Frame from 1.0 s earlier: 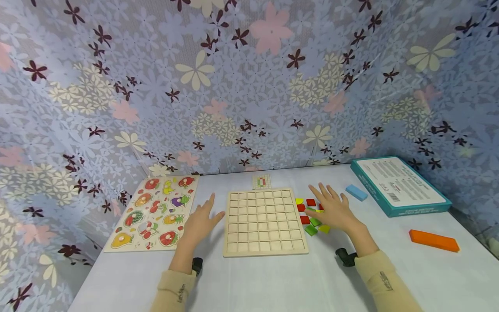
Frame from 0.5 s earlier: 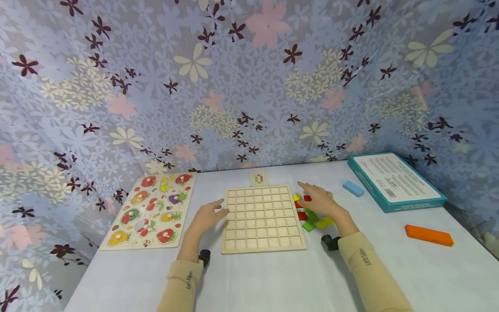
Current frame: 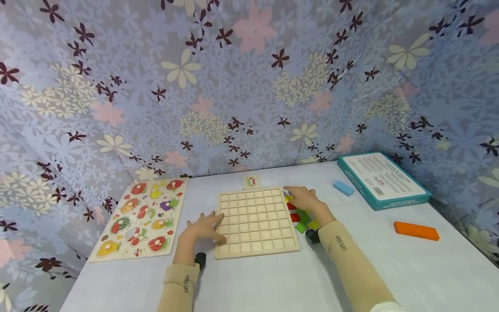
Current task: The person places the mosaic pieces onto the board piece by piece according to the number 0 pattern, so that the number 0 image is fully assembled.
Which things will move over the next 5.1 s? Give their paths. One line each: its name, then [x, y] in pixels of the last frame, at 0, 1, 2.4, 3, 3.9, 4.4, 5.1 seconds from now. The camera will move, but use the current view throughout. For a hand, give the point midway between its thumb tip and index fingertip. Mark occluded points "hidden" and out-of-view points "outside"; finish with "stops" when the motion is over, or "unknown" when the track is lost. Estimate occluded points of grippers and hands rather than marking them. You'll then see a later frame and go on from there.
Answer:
yellow mosaic tile: [288, 198] [290, 199] [282, 191] [272, 190] [257, 197] [249, 200] [241, 202]
right hand: [292, 192] [293, 198] [285, 190] [275, 191] [260, 193] [254, 195] [248, 198]

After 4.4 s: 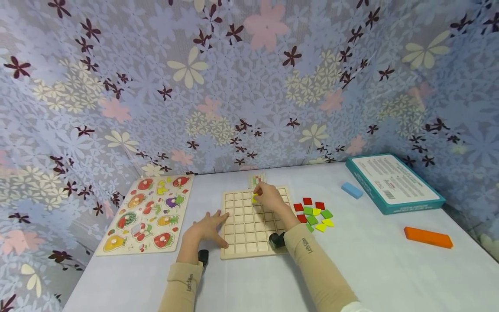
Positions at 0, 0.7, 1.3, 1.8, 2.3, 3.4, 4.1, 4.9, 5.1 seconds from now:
right hand: [260, 195] [254, 198] [254, 199] [253, 200] [254, 200] [260, 199] [271, 197] [285, 199] [292, 197]

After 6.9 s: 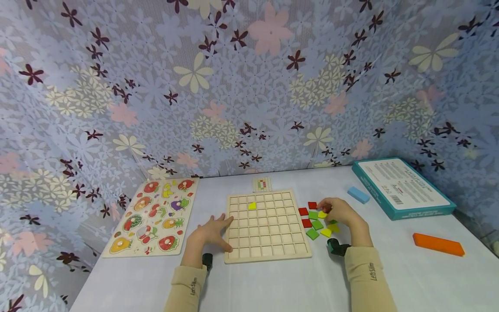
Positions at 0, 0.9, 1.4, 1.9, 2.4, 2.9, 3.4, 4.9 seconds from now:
yellow mosaic tile: [322, 215] [323, 214] [322, 211] [318, 204] [314, 205] [300, 202] [280, 204] [268, 204]
right hand: [327, 215] [329, 215] [327, 211] [321, 200] [317, 202] [304, 201] [286, 200] [275, 201]

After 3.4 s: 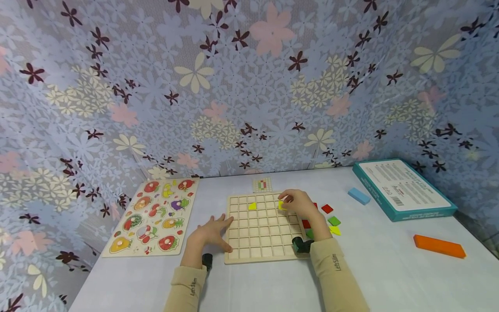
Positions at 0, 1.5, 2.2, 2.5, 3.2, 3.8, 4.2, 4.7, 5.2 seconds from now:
yellow mosaic tile: [281, 205] [269, 205] stops
right hand: [286, 201] [276, 202] [277, 202] [283, 205] [297, 209] [312, 218] [322, 224] [335, 222] [335, 217]

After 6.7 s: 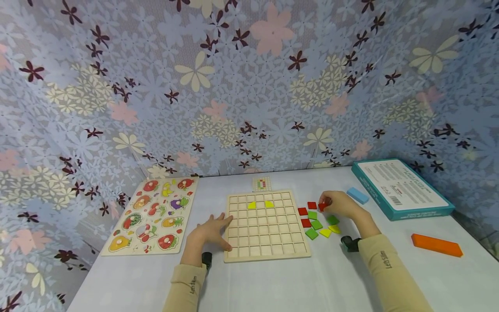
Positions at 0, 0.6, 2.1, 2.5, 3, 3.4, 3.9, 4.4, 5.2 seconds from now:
red square mosaic tile: [322, 206] [299, 201] [262, 202] stops
right hand: [326, 208] [303, 201] [268, 199] [267, 200] [268, 201] [268, 199] [275, 199] [286, 199] [309, 200]

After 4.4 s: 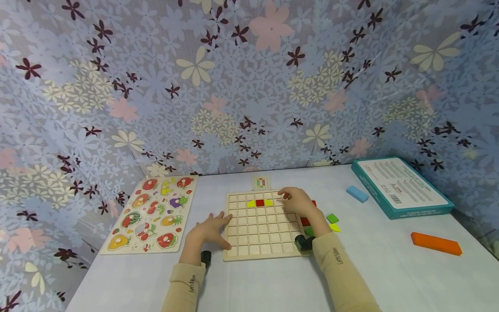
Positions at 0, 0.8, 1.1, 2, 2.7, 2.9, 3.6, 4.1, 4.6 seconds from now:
red square mosaic tile: [313, 203] [313, 203] [313, 203] [310, 196] [294, 193] [292, 195] [278, 199] [270, 204] [269, 206]
right hand: [286, 197] [309, 198] [315, 204] [310, 195] [298, 189] [296, 191] [282, 197] [275, 201] [277, 204]

